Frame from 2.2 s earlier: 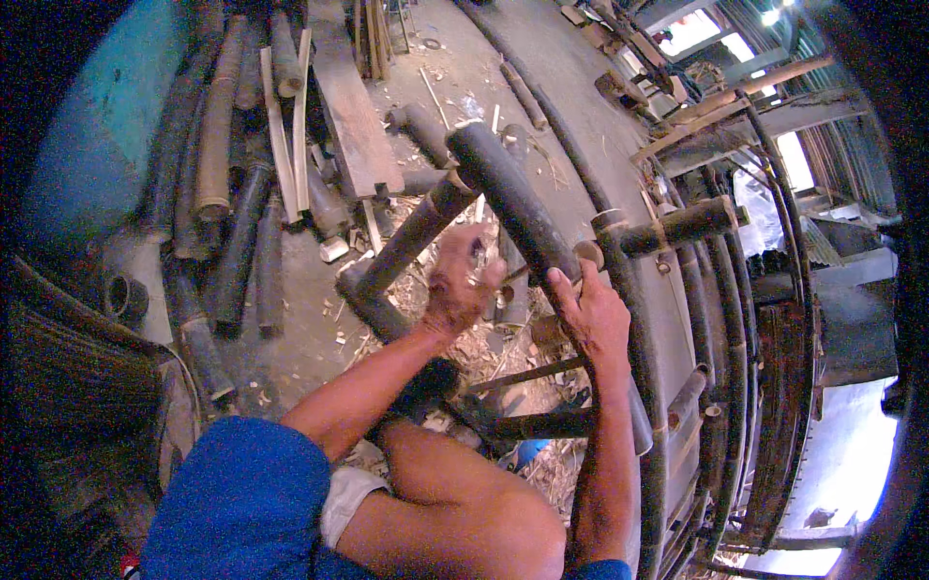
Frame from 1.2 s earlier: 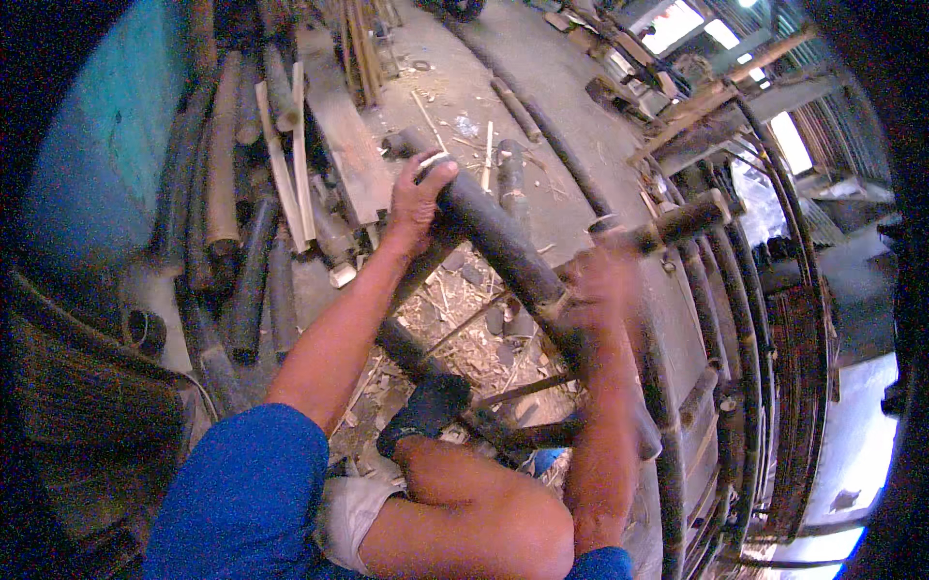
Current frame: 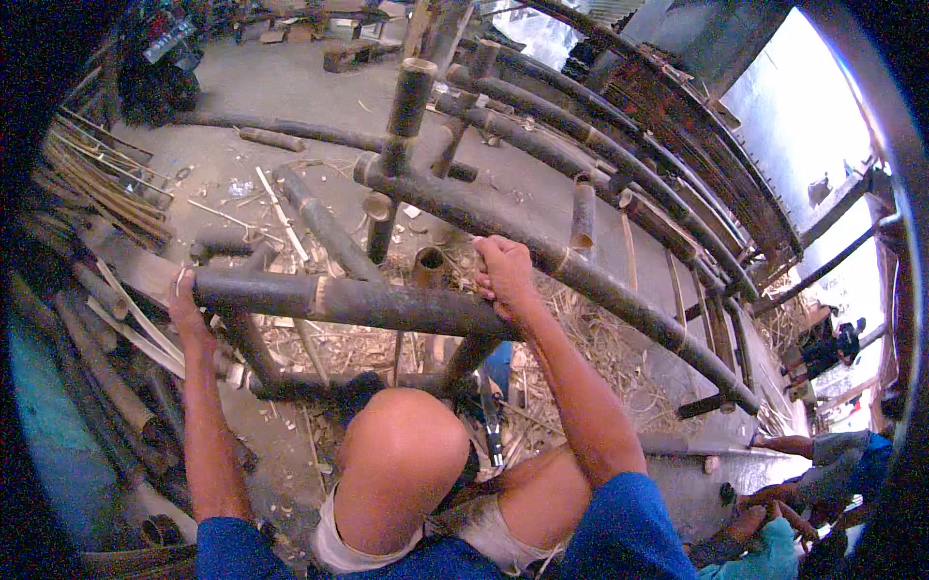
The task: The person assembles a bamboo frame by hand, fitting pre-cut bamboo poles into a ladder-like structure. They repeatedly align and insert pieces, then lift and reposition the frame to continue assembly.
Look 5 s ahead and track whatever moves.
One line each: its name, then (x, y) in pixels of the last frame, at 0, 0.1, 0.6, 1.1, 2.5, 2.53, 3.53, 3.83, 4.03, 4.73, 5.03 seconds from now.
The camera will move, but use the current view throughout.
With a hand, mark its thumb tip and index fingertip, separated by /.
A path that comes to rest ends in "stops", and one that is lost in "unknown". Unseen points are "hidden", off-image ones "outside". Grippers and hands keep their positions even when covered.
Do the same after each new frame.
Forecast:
small ladder-like bamboo frame: (356, 333) (357, 330) (361, 326) (343, 327) (366, 338) (370, 333) (361, 329) (347, 339) (351, 360) (341, 378) (332, 379)
left hand: (189, 272)/(190, 262) (192, 267)/(189, 255) (238, 254)/(216, 267) (237, 265)/(222, 278) (205, 285)/(197, 277) (205, 285)/(197, 276) (159, 298)/(182, 278) (152, 342)/(176, 313) (166, 386)/(192, 357) (209, 439)/(223, 423) (219, 449)/(238, 439)
right hand: (476, 242)/(480, 260) (473, 259)/(488, 274) (458, 281)/(488, 300) (468, 272)/(489, 284) (403, 401)/(428, 376) (407, 404)/(432, 381) (463, 352)/(478, 335) (478, 372)/(471, 357) (490, 393)/(471, 382) (445, 420)/(462, 410) (461, 462)/(477, 447)

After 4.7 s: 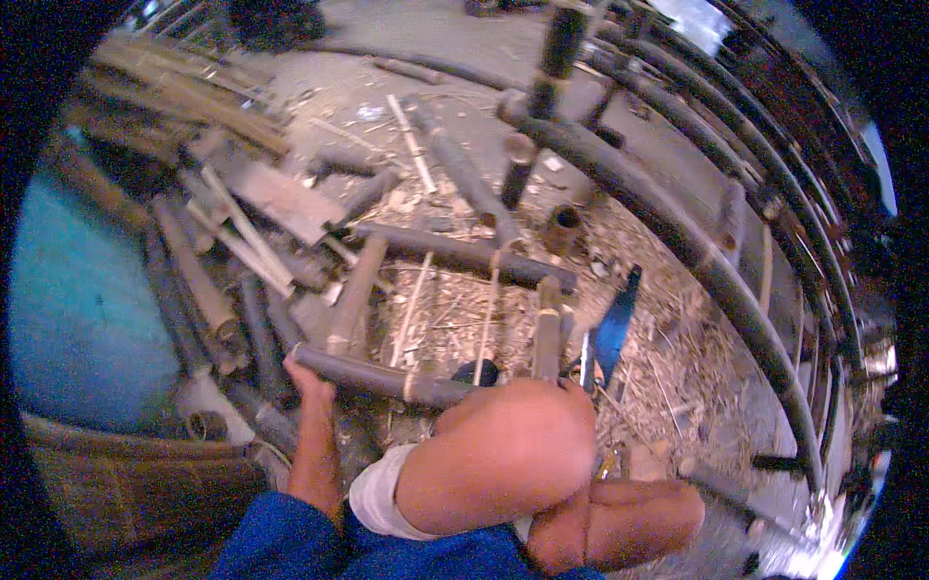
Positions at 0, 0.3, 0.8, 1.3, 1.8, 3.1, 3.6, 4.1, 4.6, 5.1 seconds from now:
small ladder-like bamboo frame: (443, 319) (433, 318) (441, 309) (454, 301) (450, 294) (407, 91) (385, 45) (460, 104) (527, 107) (537, 140)
wooden club mallet: hidden hidden hidden hidden hidden (524, 504) (522, 492) (604, 495) (785, 390) (770, 306)
left hand: (287, 349)/(307, 337) (295, 361)/(319, 356) (309, 359)/(333, 351) (372, 346)/(335, 332) (408, 323)/(400, 339) (344, 285)/(348, 295) (285, 184)/(301, 196) (385, 181)/(366, 149) (442, 108)/(443, 91) (478, 97)/(478, 109)
right hand: (537, 392)/(557, 386) (538, 440)/(559, 428) (525, 432)/(549, 418) (516, 406)/(544, 393) (522, 371)/(553, 355) (545, 478)/(560, 478) (519, 489)/(546, 475) (593, 497)/(637, 492) (750, 408)/(782, 414) (766, 338)/(789, 327)

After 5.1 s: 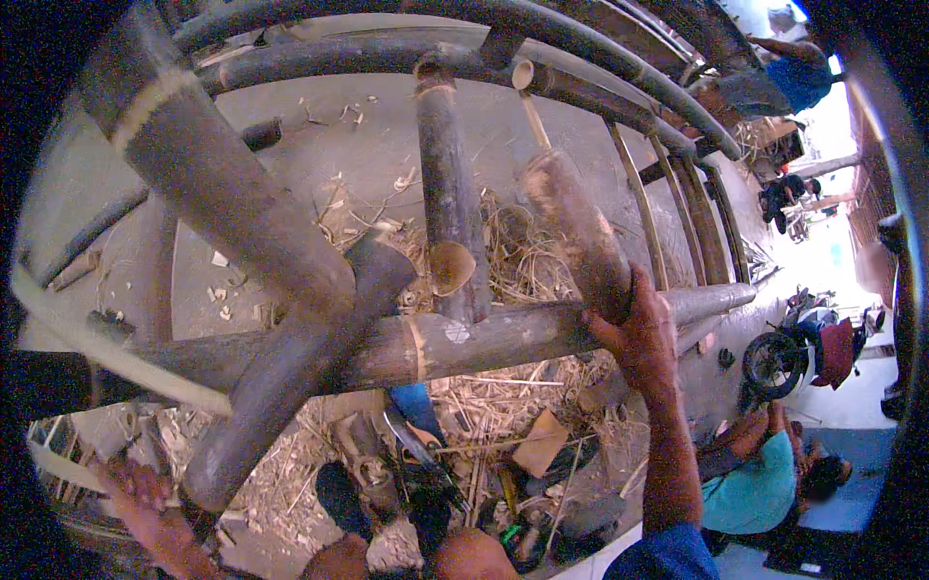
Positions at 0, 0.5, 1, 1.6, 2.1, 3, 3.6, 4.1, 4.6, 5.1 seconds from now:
small ladder-like bamboo frame: (160, 370) (119, 338) (137, 216) (177, 180) (193, 191) (217, 192) (231, 169) (237, 163) (214, 157) (227, 147)
wooden club mallet: (585, 249) (588, 256) (576, 261) (573, 265) (568, 276) (538, 235) (415, 102) (424, 104) outside hidden
left hand: (106, 467)/(115, 458) (126, 497)/(163, 526) (89, 361)/(119, 447) (96, 264)/(98, 339) (132, 207)/(115, 284) (147, 232)/(145, 302) (177, 222)/(167, 281) (183, 221)/(152, 237) (191, 210)/(164, 213) (212, 207)/(198, 207)
right hand: (596, 316)/(631, 268) (584, 320)/(622, 289) (575, 326)/(619, 290) (570, 330)/(616, 292) (568, 337)/(610, 303) (587, 288)/(593, 232) (465, 128)/(441, 90) (484, 117)/(450, 81) outside unknown

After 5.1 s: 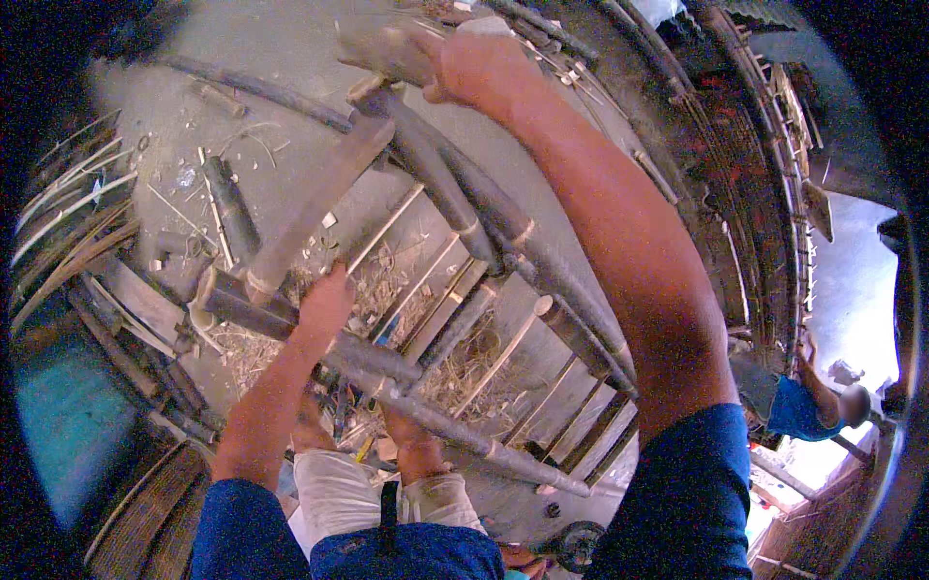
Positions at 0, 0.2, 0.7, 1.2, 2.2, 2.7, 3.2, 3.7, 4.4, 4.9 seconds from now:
small ladder-like bamboo frame: (370, 249) (364, 247) (360, 248) (364, 256) (318, 305) (320, 297) (321, 293) (331, 270) (348, 262) (339, 285)
wooden club mallet: (406, 59) (399, 43) (339, 31) (396, 75) (213, 266) (187, 247) (170, 205) (287, 12) (379, 73) (240, 258)
left hand: (347, 286)/(339, 268) (353, 288)/(346, 269) (353, 287)/(350, 273) (361, 284)/(359, 272) (307, 286)/(275, 282) (315, 291)/(282, 287) (320, 292)/(288, 284) (321, 293)/(286, 288) stops
right hand: (424, 79)/(427, 30) (436, 67)/(425, 29) (374, 57)/(351, 14) (418, 90)/(399, 48) (247, 296)/(223, 229) (221, 284)/(203, 211) (205, 254)/(185, 172) (276, 51)/outside (396, 115)/(394, 48) (285, 291)/(254, 222)

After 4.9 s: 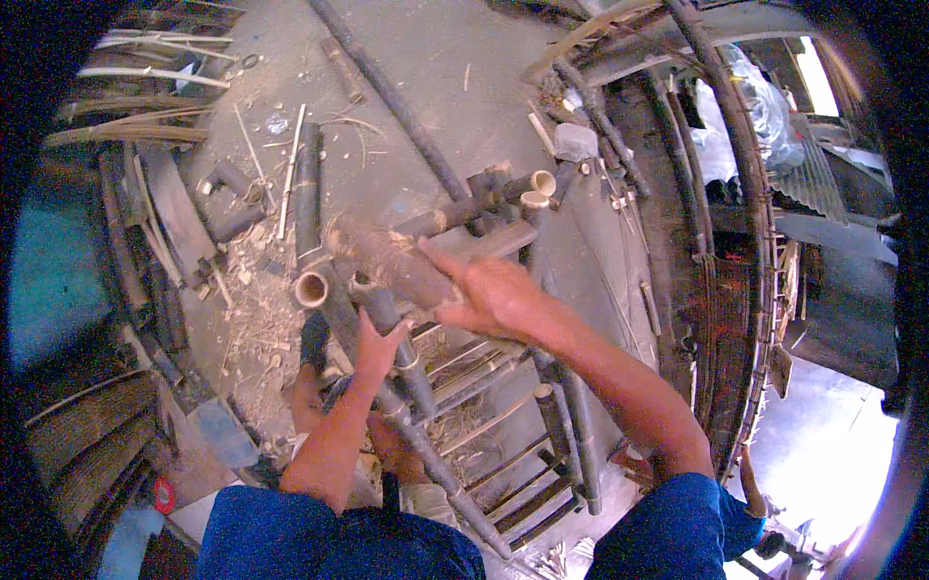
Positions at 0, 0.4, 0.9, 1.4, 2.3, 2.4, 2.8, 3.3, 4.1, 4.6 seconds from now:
small ladder-like bamboo frame: (457, 326) (468, 319) (464, 317) (463, 318) (476, 321) (464, 316) (461, 307) stops
wooden club mallet: (406, 270) (552, 230) (525, 411) (504, 476) (505, 439) (512, 441) hidden hidden hidden hidden
thick dark bamboo pole: (308, 200) (308, 200) (308, 200) (308, 200) (308, 200) (308, 200) (308, 200) (308, 200) (291, 237) (217, 288)
left hand: (407, 320)/(363, 298) (402, 319)/(362, 299) (385, 316)/(351, 295) (342, 294)/(316, 275) (380, 312)/(353, 297) (380, 316)/(350, 301) (365, 386)/(362, 375) (239, 385)/(233, 385) (320, 324)/(308, 331) (258, 408)/(248, 391)
right hand: (444, 320)/(431, 247) (559, 262)/(570, 206) (497, 436)/(522, 422) (481, 471)/(483, 485) (509, 444)/(497, 447) (512, 444)/(506, 454) (453, 308)/(487, 287) (315, 274)/(328, 252) (307, 280)/(329, 255) (295, 292)/(309, 254)

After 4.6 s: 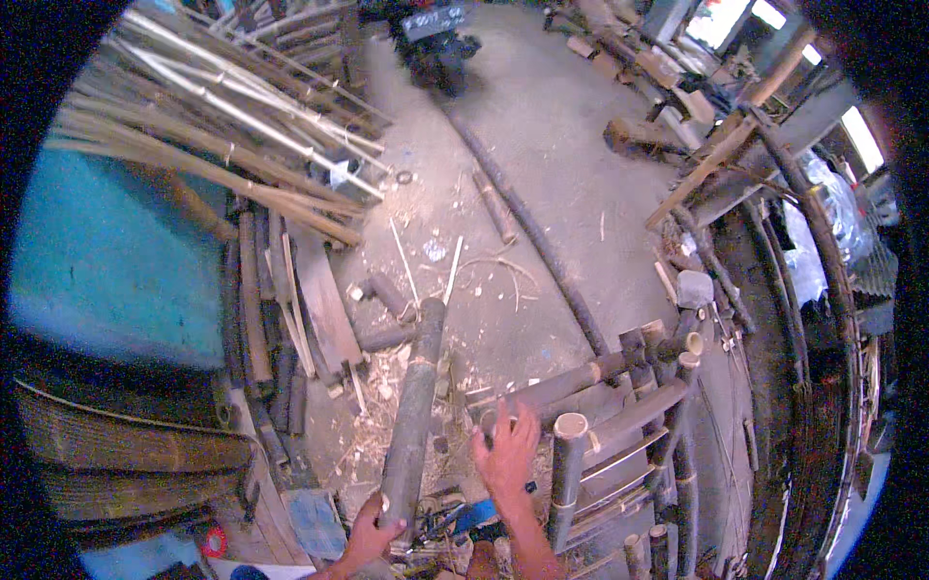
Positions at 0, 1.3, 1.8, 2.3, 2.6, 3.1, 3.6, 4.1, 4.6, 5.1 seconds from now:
small ladder-like bamboo frame: (621, 457) (621, 457) (607, 451) (606, 452) (604, 453) (600, 452) (600, 451) (594, 455) stops
thick dark bamboo pole: (412, 413) (550, 376) (570, 331) (584, 333) (584, 336) (582, 336) (586, 336) (607, 341) (602, 366) (607, 373)
left hand: (402, 524)/(388, 504) (571, 411)/(562, 349) (607, 367)/(612, 313) (622, 373)/(633, 320) (620, 375)/(635, 322) (616, 377)/(627, 320) (620, 378)/(628, 322) (614, 379)/(609, 327) (596, 389)/(581, 346) (512, 405)/(478, 375)
right hand: (482, 430)/(507, 399) (670, 396)/(675, 397) (668, 372)/(668, 375) (663, 374)/(665, 378) (663, 374)/(665, 377) (662, 373)/(663, 376) (663, 373)/(664, 376) (659, 260)/(659, 260) (622, 317)/(631, 324) (655, 388)/(675, 378)

